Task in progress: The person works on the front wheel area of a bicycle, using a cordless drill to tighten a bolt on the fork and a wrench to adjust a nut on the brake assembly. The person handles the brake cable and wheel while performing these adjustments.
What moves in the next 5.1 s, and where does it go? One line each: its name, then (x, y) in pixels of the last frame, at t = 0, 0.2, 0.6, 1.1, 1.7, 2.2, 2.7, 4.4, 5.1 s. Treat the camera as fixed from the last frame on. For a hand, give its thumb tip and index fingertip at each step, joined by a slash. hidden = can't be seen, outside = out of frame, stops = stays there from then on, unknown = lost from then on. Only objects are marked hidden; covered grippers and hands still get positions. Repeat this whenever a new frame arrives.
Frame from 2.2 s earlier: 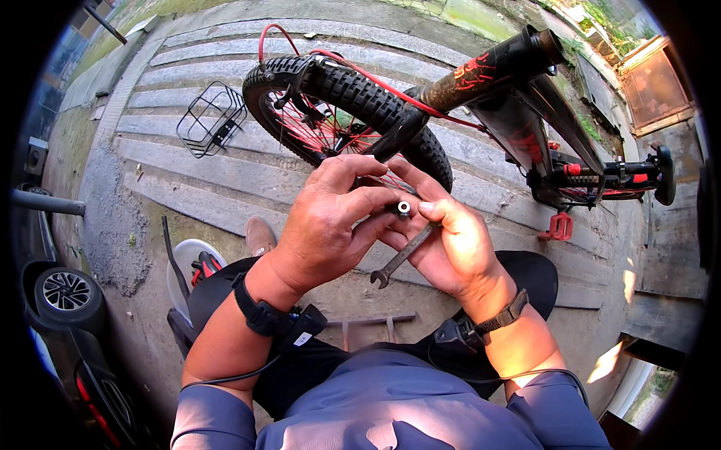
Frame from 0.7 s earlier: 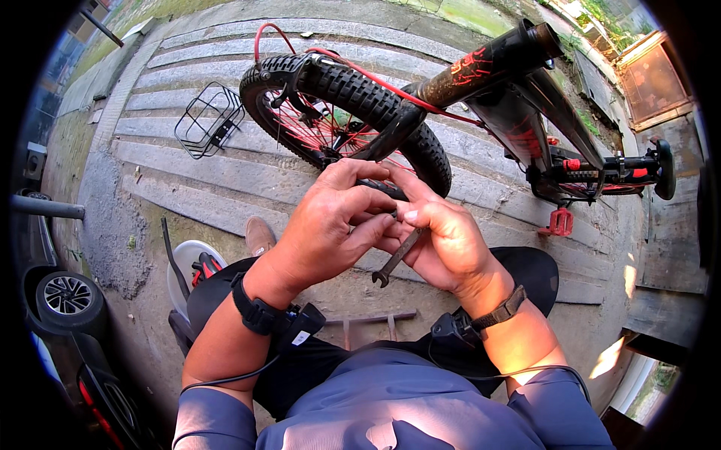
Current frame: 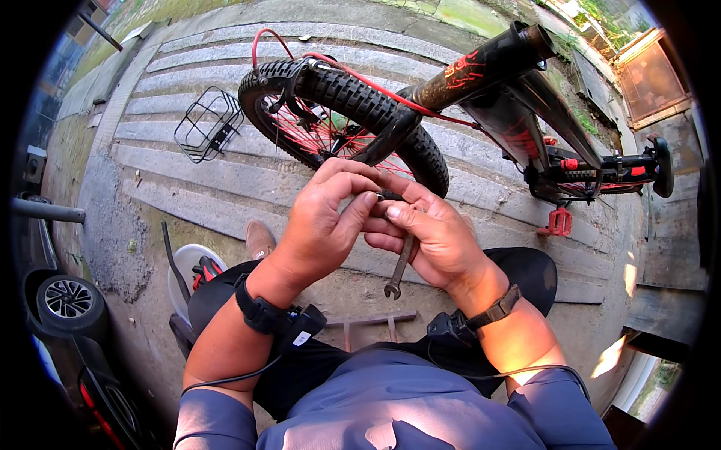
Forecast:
open-end steel wrench: (403, 259) (408, 258) (409, 253) (405, 247) (407, 253) (421, 259) (436, 265) hidden (433, 271)
black brake pad with threaded stud: (381, 196) (370, 190) (368, 192) (366, 181) (365, 175) (379, 181) (394, 187) (325, 78) (325, 77)
left hand: (369, 196)/(374, 194) (362, 188)/(367, 187) (360, 189)/(366, 186) (363, 182)/(368, 169) (363, 186)/(364, 167) (348, 189)/(361, 172) (393, 196)/(403, 178) (329, 83)/(324, 75) (336, 77)/(325, 74)
right hand: (394, 202)/(372, 176) (395, 199)/(374, 189) (381, 196)/(377, 193) (377, 187)/(374, 186) (383, 176)/(371, 177) (382, 188)/(380, 194) (416, 189)/(401, 190) unknown

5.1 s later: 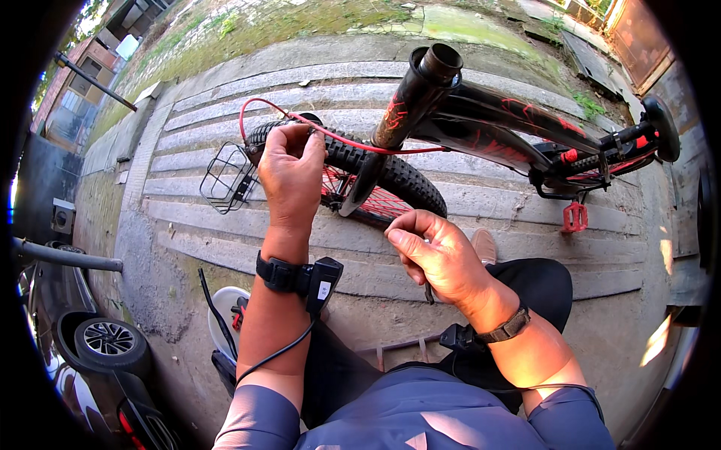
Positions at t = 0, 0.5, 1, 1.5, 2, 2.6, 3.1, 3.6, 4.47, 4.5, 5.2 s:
open-end steel wrench: (428, 290) (428, 291) (428, 291) (428, 292) (427, 290) (405, 284) (369, 246) (357, 205) (359, 189) (358, 189) (357, 195)
left hand: (318, 130)/(310, 128) (314, 127)/(308, 127) (318, 132)/(314, 130) (318, 133)/(313, 132) (301, 133)/(297, 128) (278, 167)/(272, 160) (250, 186)/(241, 182) (239, 198)/(232, 191) (244, 201)/(238, 197) stops
right hand: (392, 233)/(388, 236) (391, 236)/(387, 240) (391, 239)/(388, 241) (390, 237)/(385, 238) (390, 237)/(385, 238) (373, 232)/(356, 225) (340, 181)/(341, 173) (357, 129)/(359, 127) (355, 113)/(358, 115) (354, 114)/(357, 116) (354, 109)/(354, 120)

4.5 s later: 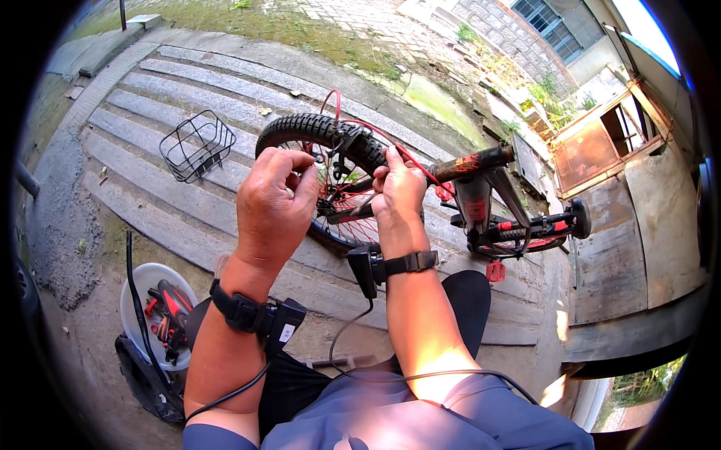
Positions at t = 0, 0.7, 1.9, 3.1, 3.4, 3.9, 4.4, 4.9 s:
left hand: (310, 170)/(309, 163) (314, 171)/(311, 167) (320, 173)/(316, 168) (324, 174)/(321, 169) (322, 172)/(319, 168) (319, 170)/(316, 168) stops

